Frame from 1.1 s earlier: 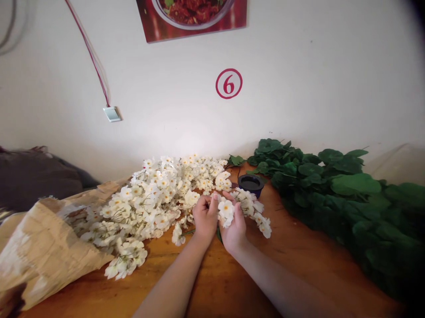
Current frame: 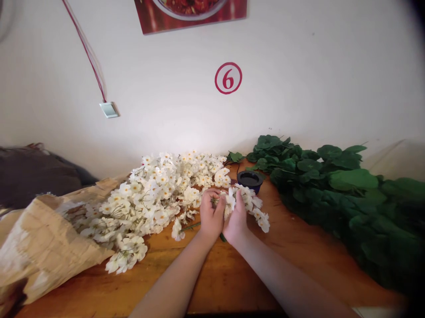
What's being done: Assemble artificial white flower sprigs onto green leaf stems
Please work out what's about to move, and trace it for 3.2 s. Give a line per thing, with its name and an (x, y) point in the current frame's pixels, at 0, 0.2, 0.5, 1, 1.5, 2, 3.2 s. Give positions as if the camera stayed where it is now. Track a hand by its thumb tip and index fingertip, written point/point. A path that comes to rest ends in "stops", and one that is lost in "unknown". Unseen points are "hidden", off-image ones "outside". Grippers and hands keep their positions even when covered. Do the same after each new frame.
white flower sprig: (228, 202) (227, 202) (220, 205) (220, 202) (216, 205) (224, 206) (226, 208)
left hand: (222, 197)/(220, 199) (223, 199)/(223, 195) (220, 201)/(222, 196) (212, 197)/(218, 191) (212, 196)/(211, 189) (218, 195)/(217, 189) (225, 197)/(228, 191)
right hand: (239, 190)/(225, 192) (236, 189)/(225, 191) (230, 197)/(223, 190) (220, 194)/(221, 191) (223, 191)/(223, 193) (228, 191)/(220, 188) (226, 194)/(217, 190)

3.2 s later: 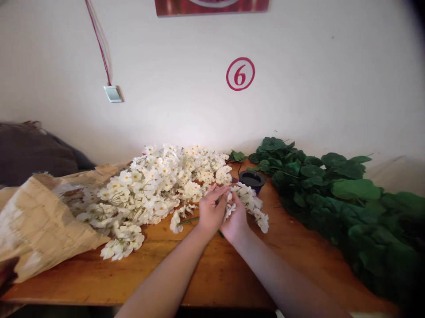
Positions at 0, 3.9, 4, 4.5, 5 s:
white flower sprig: (228, 205) (223, 202) stops
left hand: (228, 194)/(231, 188) (230, 196)/(227, 199) (226, 194)/(223, 192) (222, 193)/(228, 192) (222, 196)/(232, 198)

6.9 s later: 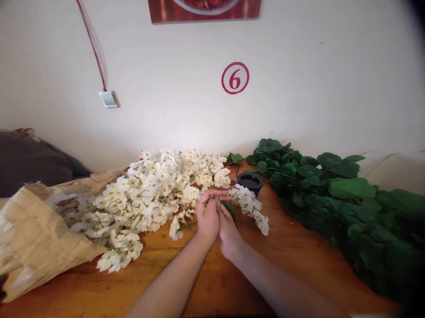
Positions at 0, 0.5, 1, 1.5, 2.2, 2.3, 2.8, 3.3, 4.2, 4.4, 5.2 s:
white flower sprig: (214, 203) (211, 199) (207, 194) (214, 198) (216, 198) (216, 199) (223, 204) (226, 201) (258, 178) (262, 173) (254, 177)
left hand: (218, 198)/(222, 196) (217, 188)/(219, 190) (211, 183)/(208, 176) (215, 184)/(223, 192) (229, 194)/(231, 187) (226, 191)/(232, 190) (224, 191)/(233, 199) (227, 190)/(232, 186) (237, 208)/(237, 206) (240, 214)/(240, 214) (239, 216)/(239, 217)
right hand: (216, 201)/(209, 200) (213, 202)/(207, 201) (212, 205)/(206, 204) (217, 203)/(212, 195) (220, 192)/(218, 209) (219, 192)/(217, 209) (228, 195)/(214, 195) (231, 193)/(216, 193) (261, 167)/(279, 178) (264, 161)/(278, 171) (255, 170)/(254, 173)

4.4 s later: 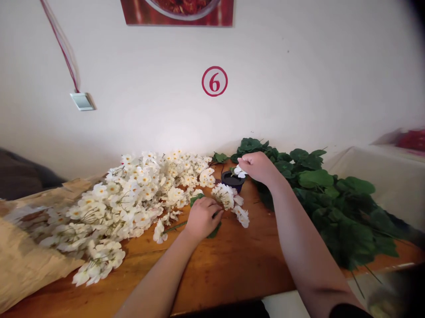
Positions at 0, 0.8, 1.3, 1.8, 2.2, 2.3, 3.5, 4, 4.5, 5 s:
white flower sprig: (238, 172) (235, 176) (234, 177) (234, 177) (234, 177) (233, 177) (236, 173) (226, 175) (230, 185) (237, 200)
left hand: (221, 212)/(222, 212) (222, 214)/(222, 215) (221, 213)/(221, 217) (219, 214)/(219, 219) stops
right hand: (239, 161)/(252, 169) (235, 169)/(235, 172) (234, 170)/(235, 173) (234, 169)/(234, 173) (234, 170)/(234, 173) (234, 170)/(234, 173) (240, 164)/(238, 167) (229, 167)/(229, 172) (234, 178)/(244, 183) (239, 192)/(249, 198)

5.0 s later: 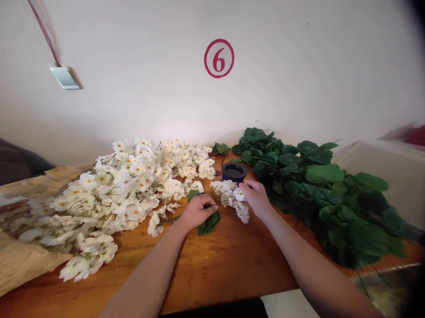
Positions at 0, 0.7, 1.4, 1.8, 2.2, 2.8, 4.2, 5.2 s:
green leaf stem with white blossoms: (213, 206) (214, 205) (213, 205) (213, 204) (212, 204) (216, 203) (215, 203) (184, 188)
right hand: (241, 185)/(251, 192) (240, 187)/(249, 194) (241, 187)/(250, 196) (238, 189)/(247, 198) (234, 184)/(239, 191) (230, 198)/(227, 185) (231, 191)/(234, 184) (194, 250)/(195, 245)

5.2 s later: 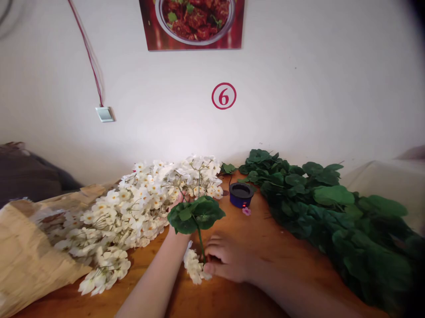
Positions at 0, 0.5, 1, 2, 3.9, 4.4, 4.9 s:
green leaf stem with white blossoms: (196, 205) (197, 200) (197, 192) (201, 192) (262, 147) hidden hidden
right hand: (204, 268)/(206, 264) (208, 245)/(211, 254) (214, 231)/(217, 243) (213, 233)/(215, 242) (257, 203)/(253, 207) unknown

